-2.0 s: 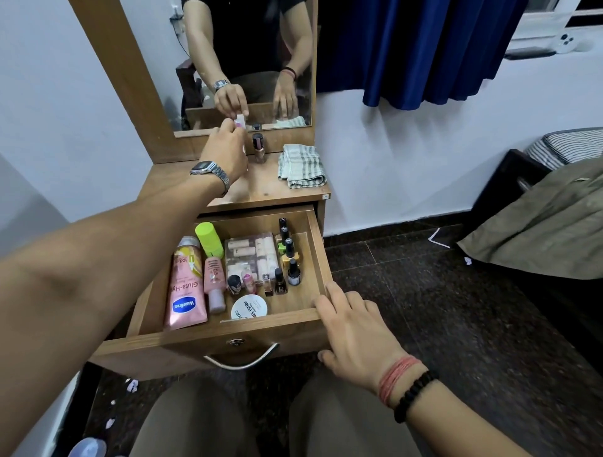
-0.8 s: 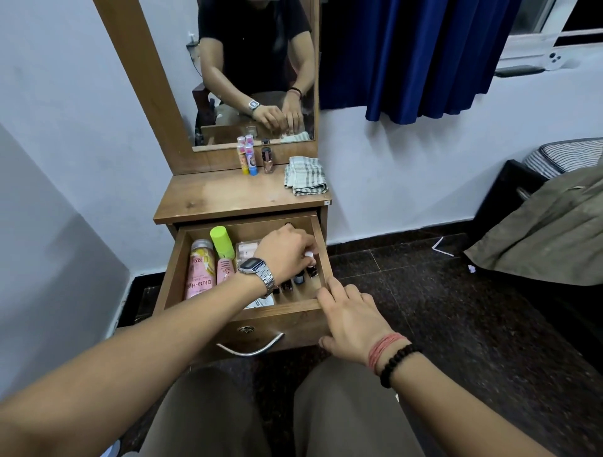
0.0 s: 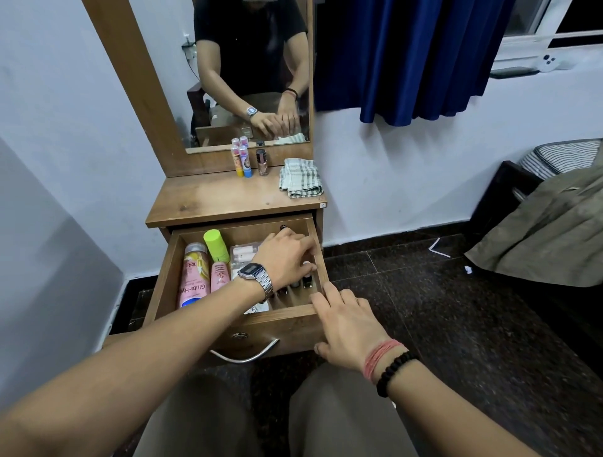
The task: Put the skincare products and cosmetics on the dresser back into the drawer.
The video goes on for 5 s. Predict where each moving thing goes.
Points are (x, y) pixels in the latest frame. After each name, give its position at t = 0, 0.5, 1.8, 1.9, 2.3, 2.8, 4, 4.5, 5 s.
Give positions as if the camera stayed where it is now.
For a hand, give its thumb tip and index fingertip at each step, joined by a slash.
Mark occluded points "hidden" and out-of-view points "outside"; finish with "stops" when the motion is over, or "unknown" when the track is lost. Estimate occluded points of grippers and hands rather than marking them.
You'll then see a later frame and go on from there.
bunch of colourful lip balm tubes: (241, 158) (247, 154) (301, 276) (301, 283) (306, 288) (308, 287) (303, 287) (294, 291) (294, 291)
left hand: (315, 260)/(313, 249) (247, 154)/(252, 146) (303, 267)/(318, 259) (300, 273)/(318, 267) (299, 279)/(309, 273) (303, 276)/(310, 273) (288, 285)/(300, 267) (279, 218)/(275, 219) (263, 157)/(267, 143)

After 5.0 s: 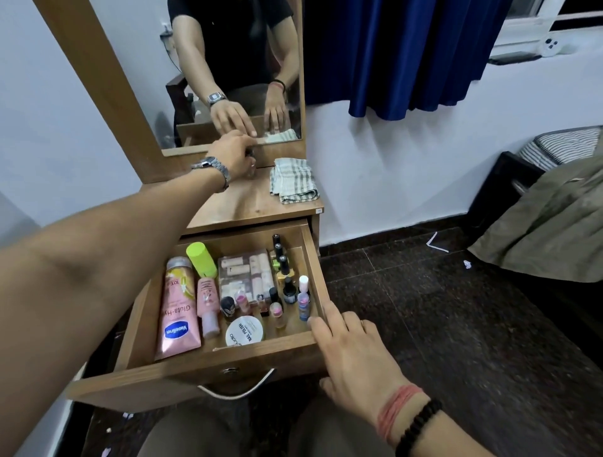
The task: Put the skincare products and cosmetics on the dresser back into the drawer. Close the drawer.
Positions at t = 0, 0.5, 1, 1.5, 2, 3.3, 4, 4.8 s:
rose-beige bottle with black cap: (251, 165) (258, 169) (296, 239) (298, 251) (300, 257) (298, 262) stops
wooden drawer with metal handle: (223, 319) (223, 319) (223, 319) (223, 319) (223, 319) (223, 319) (232, 328) (235, 310)
left hand: (250, 159)/(255, 143) (258, 169)/(256, 161) (296, 235)/(303, 218) (299, 247)/(299, 223) (304, 253)/(300, 238) (261, 252)/(252, 254) (128, 390)/(136, 326) (149, 358)/(130, 298)
right hand: (323, 369)/(311, 317) (322, 372)/(311, 322) (319, 372)/(312, 320) (323, 368)/(313, 323) (323, 368)/(312, 319) (320, 374)/(310, 320) (297, 371)/(298, 327) (331, 333)/(299, 303)

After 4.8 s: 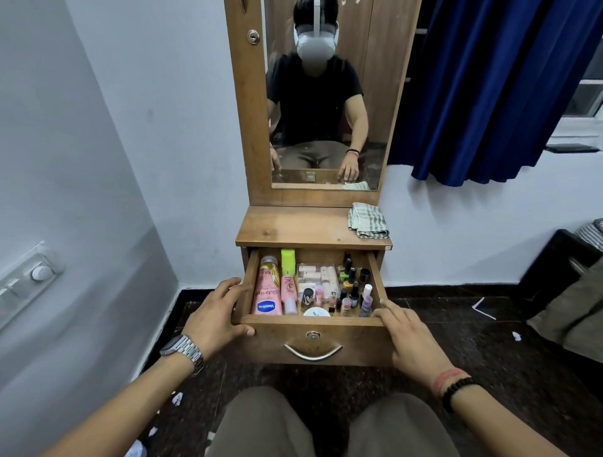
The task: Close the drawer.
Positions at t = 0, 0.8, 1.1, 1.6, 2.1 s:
wooden drawer with metal handle: (314, 312) (314, 288) (313, 281) (313, 274) (313, 269)
left hand: (256, 329)/(249, 282) (261, 298)/(261, 242) (263, 286)/(260, 233) (262, 275)/(258, 241) (259, 262)/(258, 237)
right hand: (396, 343)/(371, 314) (385, 297)/(369, 256) (383, 283)/(366, 245) (377, 276)/(364, 239) (370, 286)/(361, 242)

